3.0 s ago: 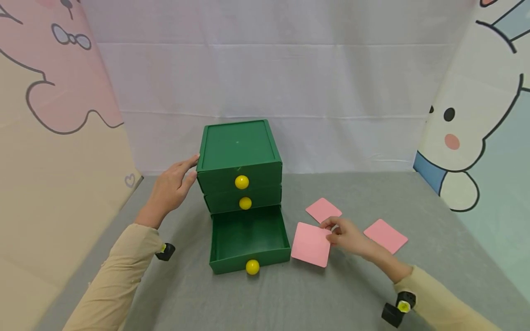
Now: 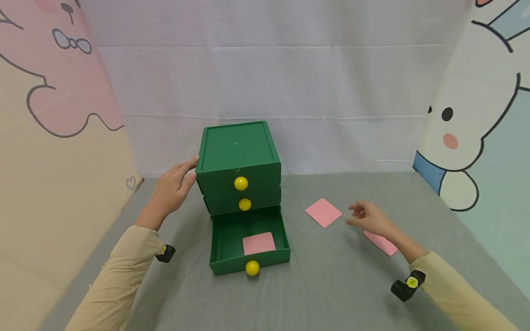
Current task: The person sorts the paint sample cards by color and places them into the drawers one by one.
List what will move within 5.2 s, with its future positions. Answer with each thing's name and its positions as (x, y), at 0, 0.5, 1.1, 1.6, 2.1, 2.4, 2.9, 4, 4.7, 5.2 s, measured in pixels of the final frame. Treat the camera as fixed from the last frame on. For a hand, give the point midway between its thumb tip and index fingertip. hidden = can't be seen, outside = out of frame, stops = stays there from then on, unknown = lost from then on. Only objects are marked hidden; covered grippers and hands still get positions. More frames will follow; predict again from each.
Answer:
pink square paint sample card: (382, 242) (382, 242) (383, 237) (384, 239) (376, 235) (364, 228) (332, 221) (260, 229) (242, 243) (240, 246)
right hand: (346, 216) (378, 227) (388, 239) (395, 233) (389, 226) (375, 217) (341, 208) (269, 215) (248, 231) (247, 235)

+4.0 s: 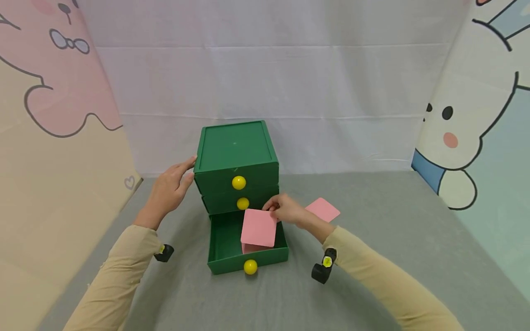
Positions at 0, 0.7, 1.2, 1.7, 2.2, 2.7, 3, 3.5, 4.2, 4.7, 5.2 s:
pink square paint sample card: (258, 228) (239, 242) stops
pink square paint sample card: (323, 210) (323, 210) (323, 210) (323, 210) (323, 210) (323, 210) (318, 211) (318, 211) (320, 209) (310, 207) (288, 212)
right hand: (267, 214) (247, 231) (246, 234) (249, 225) (279, 206) (322, 205) (323, 215) (323, 210) (329, 200) (319, 197) (297, 201)

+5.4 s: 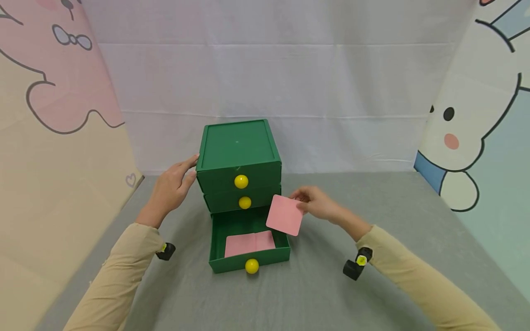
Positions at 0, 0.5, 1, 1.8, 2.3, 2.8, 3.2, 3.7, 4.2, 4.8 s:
pink square paint sample card: (285, 215) (266, 225) (255, 235) (237, 238) (232, 245) stops
right hand: (292, 203) (273, 212) (260, 222) (242, 226) (235, 234) (237, 231) (237, 231) (248, 223) (257, 259) (253, 267)

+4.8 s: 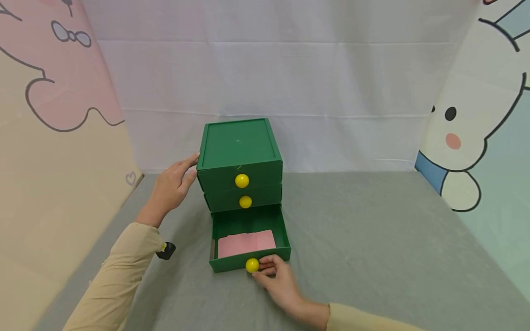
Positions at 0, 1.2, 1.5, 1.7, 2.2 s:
green drawer with yellow knob: (249, 240) (248, 230) (248, 226) (248, 223) hidden
right hand: (254, 267) (250, 246) (251, 236) (251, 230) unknown

